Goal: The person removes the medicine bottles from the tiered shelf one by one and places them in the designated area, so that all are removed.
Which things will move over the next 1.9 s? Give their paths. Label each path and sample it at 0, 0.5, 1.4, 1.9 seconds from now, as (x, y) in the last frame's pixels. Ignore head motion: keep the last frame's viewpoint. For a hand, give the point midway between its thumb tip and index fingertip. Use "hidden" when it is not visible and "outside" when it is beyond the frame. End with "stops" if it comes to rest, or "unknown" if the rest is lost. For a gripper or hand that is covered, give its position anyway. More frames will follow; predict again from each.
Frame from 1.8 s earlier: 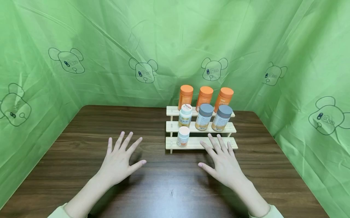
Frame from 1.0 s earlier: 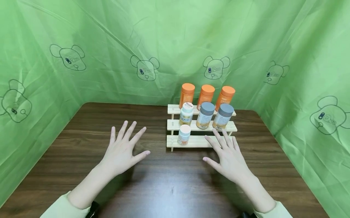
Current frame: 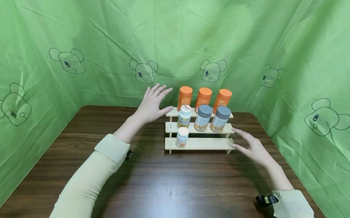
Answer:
left hand: (172, 97) (182, 89) (187, 90) (185, 88)

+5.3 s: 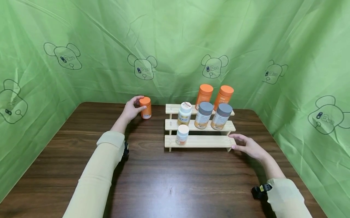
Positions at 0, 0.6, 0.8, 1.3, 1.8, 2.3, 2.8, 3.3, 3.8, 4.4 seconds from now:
left hand: (143, 101) (142, 98) (142, 95) (148, 91) (157, 86) (169, 83) (184, 84) (197, 86) (206, 88) (207, 85)

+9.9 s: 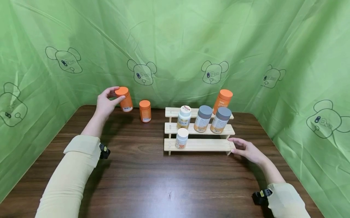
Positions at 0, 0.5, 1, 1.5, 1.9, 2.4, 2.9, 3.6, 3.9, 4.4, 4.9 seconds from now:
orange medicine bottle: (125, 99) (128, 106) (130, 109) stops
left hand: (120, 91) (124, 98) (126, 102) (126, 103) (125, 103) (124, 100) (127, 97) (140, 90) (149, 86) (165, 80) (187, 79)

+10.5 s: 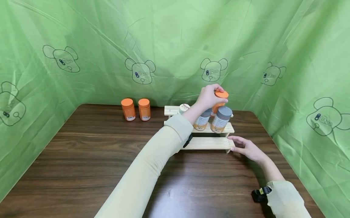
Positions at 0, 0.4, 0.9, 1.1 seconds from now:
orange medicine bottle: (219, 102) (217, 98) (210, 89) (206, 84)
left hand: (226, 95) (224, 90) (216, 80) (213, 75)

